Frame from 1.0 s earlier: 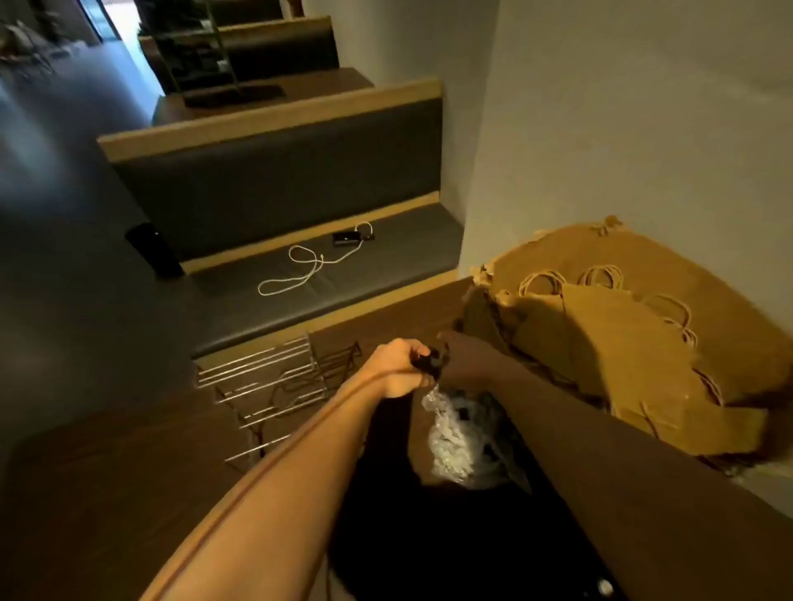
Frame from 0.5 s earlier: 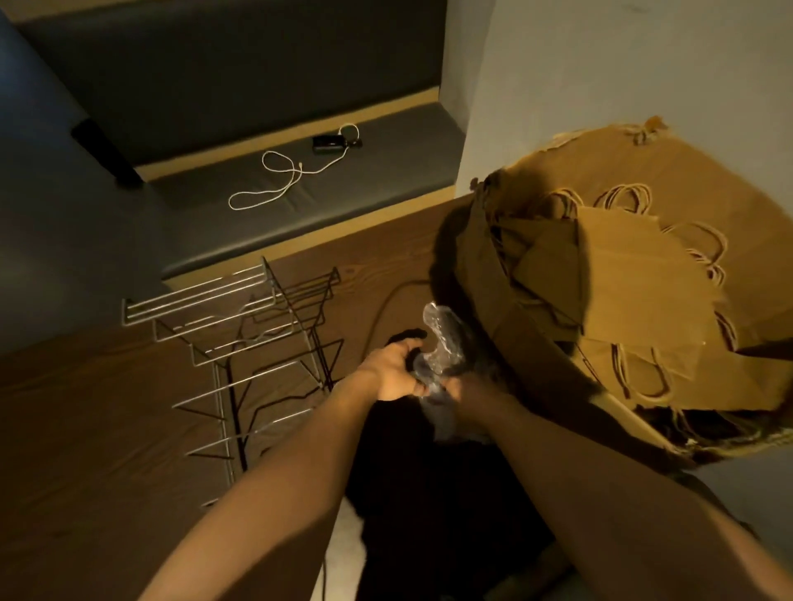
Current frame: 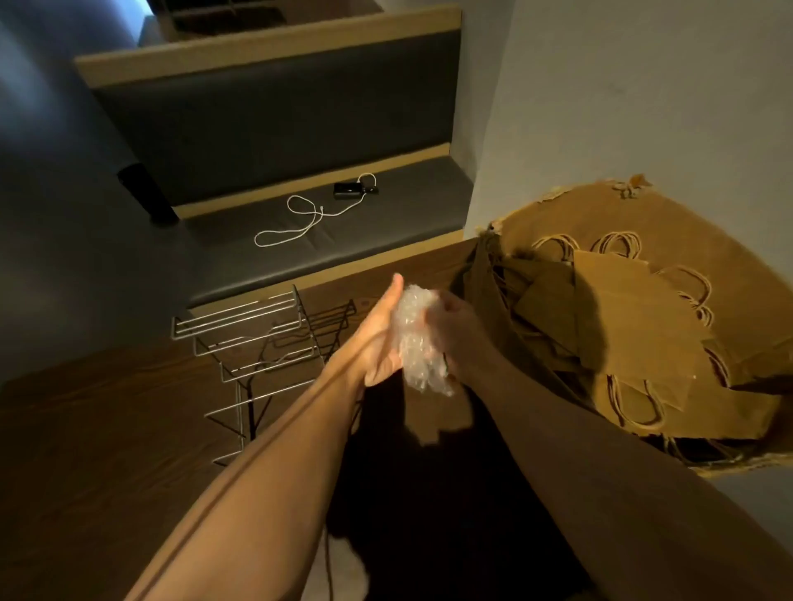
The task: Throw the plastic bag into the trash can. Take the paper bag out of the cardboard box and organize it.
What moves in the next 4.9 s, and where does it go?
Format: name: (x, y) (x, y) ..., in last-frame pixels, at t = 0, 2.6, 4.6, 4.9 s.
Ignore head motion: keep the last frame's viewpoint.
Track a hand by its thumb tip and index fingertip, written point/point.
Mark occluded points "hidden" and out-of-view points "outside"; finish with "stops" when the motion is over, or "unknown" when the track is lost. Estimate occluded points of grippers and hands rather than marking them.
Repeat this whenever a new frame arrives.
crumpled clear plastic bag: (421, 337) outside hidden hidden
left hand: (403, 280)/(444, 303) outside (572, 282)/(579, 282) (591, 311)/(573, 313)
right hand: (418, 314)/(411, 303) outside (596, 278)/(590, 281) (635, 334)/(654, 338)

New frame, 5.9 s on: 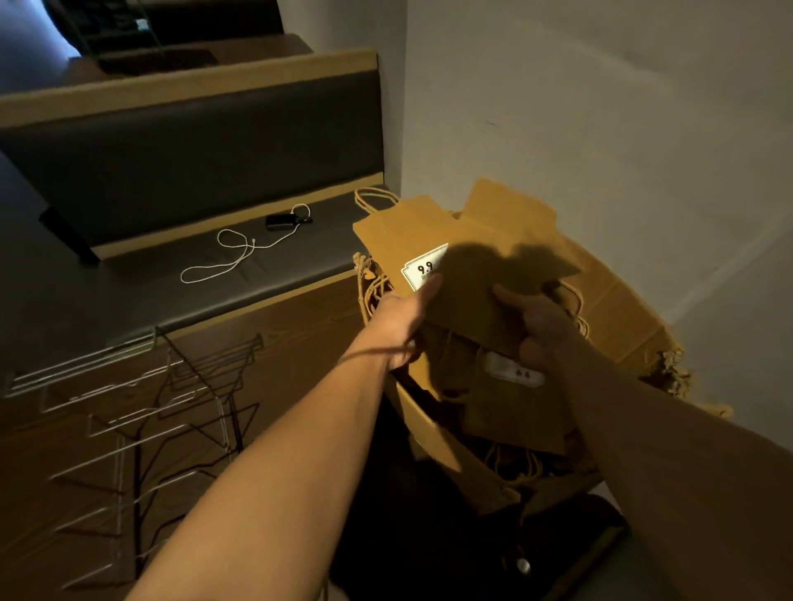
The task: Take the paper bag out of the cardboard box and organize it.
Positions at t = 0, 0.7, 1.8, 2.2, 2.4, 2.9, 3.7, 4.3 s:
metal wire rack: (124, 446) (124, 446) (64, 458) outside outside outside hidden hidden
stack of narrow brown paper bags: (477, 273) (475, 328) hidden hidden hidden hidden (465, 325) (475, 324)
left hand: (455, 266)/(432, 297) (334, 324)/(346, 328) (19, 533)/(23, 473) outside outside outside (455, 317)/(440, 314) (441, 326)/(412, 321)
right hand: (489, 290)/(482, 290) (368, 295)/(377, 303) (37, 521)/(47, 512) outside outside outside (492, 321)/(492, 322) (481, 330)/(499, 339)

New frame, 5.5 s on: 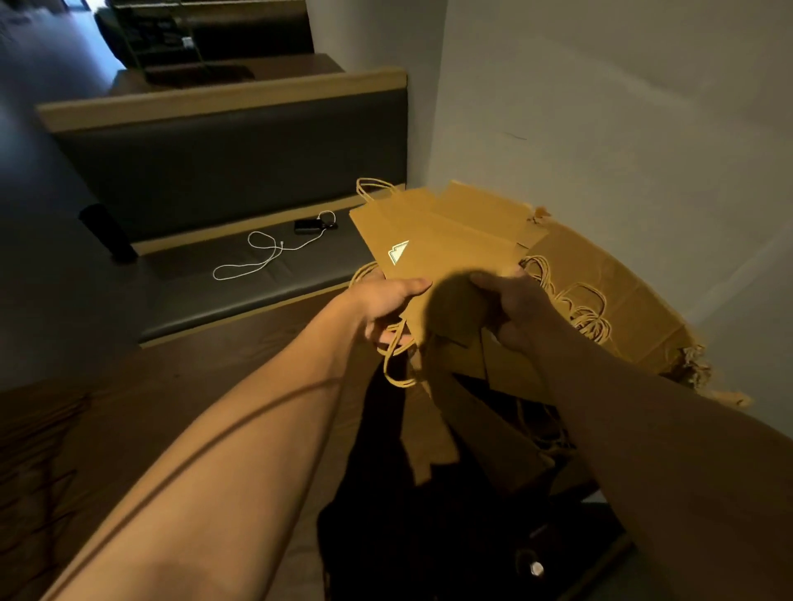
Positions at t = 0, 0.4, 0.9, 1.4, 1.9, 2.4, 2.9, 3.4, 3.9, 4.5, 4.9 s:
stack of narrow brown paper bags: (446, 260) (377, 245) (230, 305) (189, 402) (182, 471) (215, 446) (222, 446) (230, 415) (192, 415) (228, 431) (225, 409)
left hand: (436, 282)/(411, 284) (340, 275)/(341, 292) (212, 348)/(205, 367) (111, 428)/(119, 413) (164, 482)/(173, 483) (170, 441)/(176, 449) (168, 432)/(179, 436) (132, 473)/(119, 455) (117, 433)/(145, 409) (167, 456)/(185, 461) (190, 442)/(190, 420)
right hand: (465, 280)/(476, 275) (403, 264)/(415, 256) (275, 315)/(267, 298) (222, 402)/(217, 377) (241, 388)/(248, 367) (237, 419)/(230, 421) (256, 428)/(259, 401) (280, 397)/(269, 386) (241, 419)/(244, 420) (252, 398)/(253, 384) (244, 407)/(248, 384)

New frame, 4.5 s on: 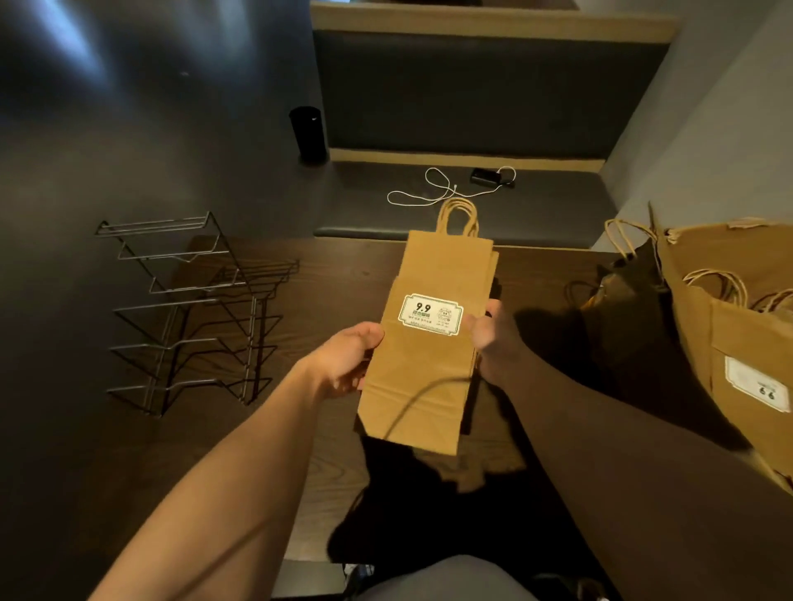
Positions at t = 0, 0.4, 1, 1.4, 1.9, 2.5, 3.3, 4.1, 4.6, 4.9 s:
stack of narrow brown paper bags: (429, 337) (432, 317) (431, 340) (469, 377) (492, 359) (499, 374) (494, 361) stops
narrow brown paper bag with label: (753, 382) (753, 382) (753, 382) (753, 382) (753, 382) (753, 382) (753, 382) outside (785, 383) (786, 360)
wide brown paper bag with label: hidden hidden hidden (685, 310) (685, 310) (685, 310) hidden (727, 306) (727, 308) (769, 280)
left hand: (376, 335)/(390, 345) (397, 332)/(407, 314) (397, 343)/(402, 343) (437, 386)/(438, 384) (457, 364)/(458, 363) (473, 397)/(465, 402) (621, 297)/(636, 285) (703, 303)/(699, 277) (747, 343)/(731, 345) (762, 343)/(758, 348)
right hand: (462, 317)/(464, 306) (453, 323)/(456, 304) (465, 333)/(461, 322) (503, 366)/(501, 343) (507, 325)/(515, 300) (531, 399)/(529, 396) (605, 338)/(584, 335) (759, 432)/(789, 406) (731, 403)/(771, 361) (756, 367)/(788, 340)

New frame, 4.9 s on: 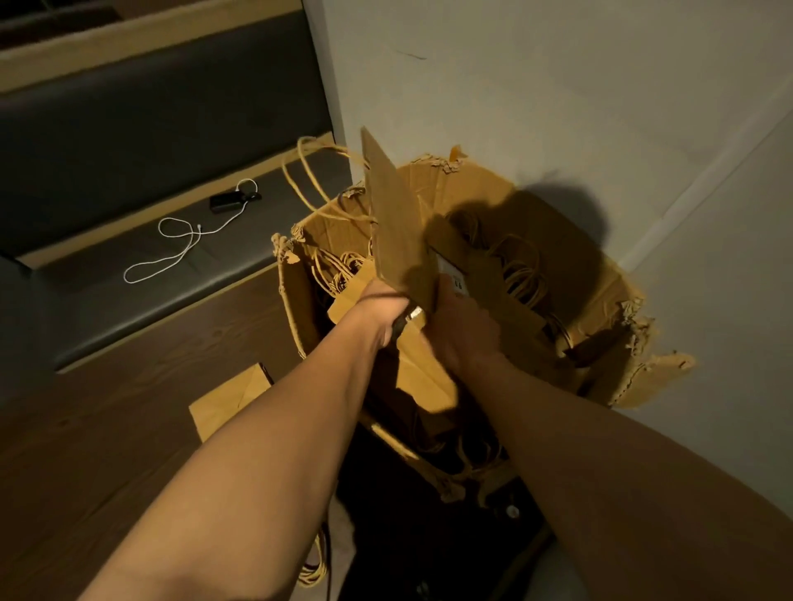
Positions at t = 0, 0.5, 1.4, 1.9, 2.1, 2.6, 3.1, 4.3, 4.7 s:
narrow brown paper bag with label: (451, 288) (351, 162) outside outside (32, 583) (103, 567) (128, 539) outside outside
wide brown paper bag with label: (399, 229) (448, 14) outside outside outside outside outside (65, 506) outside
left hand: (415, 294)/(422, 294) (305, 205)/(296, 220) outside outside unknown
right hand: (428, 313)/(440, 272) (380, 180)/(414, 187) outside (124, 492)/(135, 470) unknown

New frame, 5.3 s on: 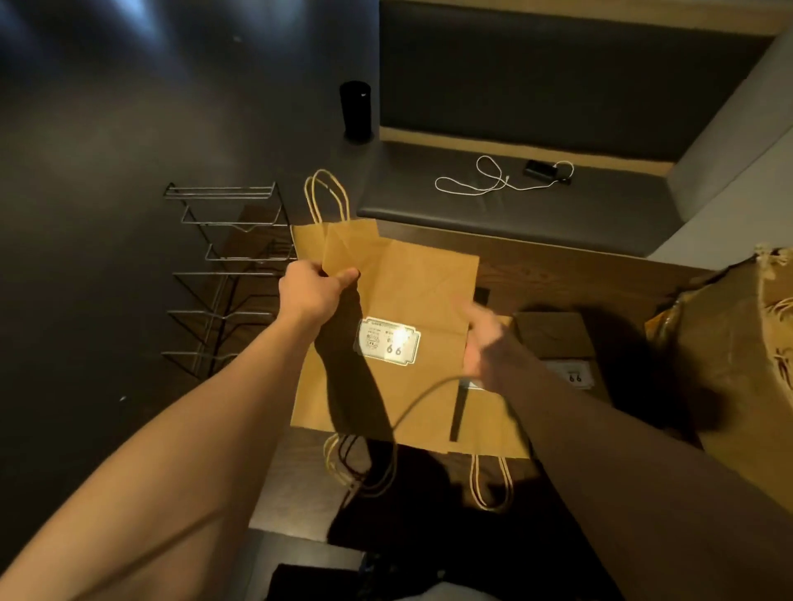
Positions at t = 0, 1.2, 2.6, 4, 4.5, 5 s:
stack of narrow brown paper bags: (564, 369) (564, 369) (571, 379) (579, 364) stops
wide brown paper bag with label: (390, 343) (369, 351) stops
narrow brown paper bag with label: (332, 242) (459, 326) (470, 376) (495, 365) stops
left hand: (354, 268)/(345, 274) (411, 308)/(405, 289) (471, 404)/(449, 365) unknown
right hand: (452, 295)/(434, 306) (473, 331)/(466, 317) (529, 402)/(546, 387) unknown

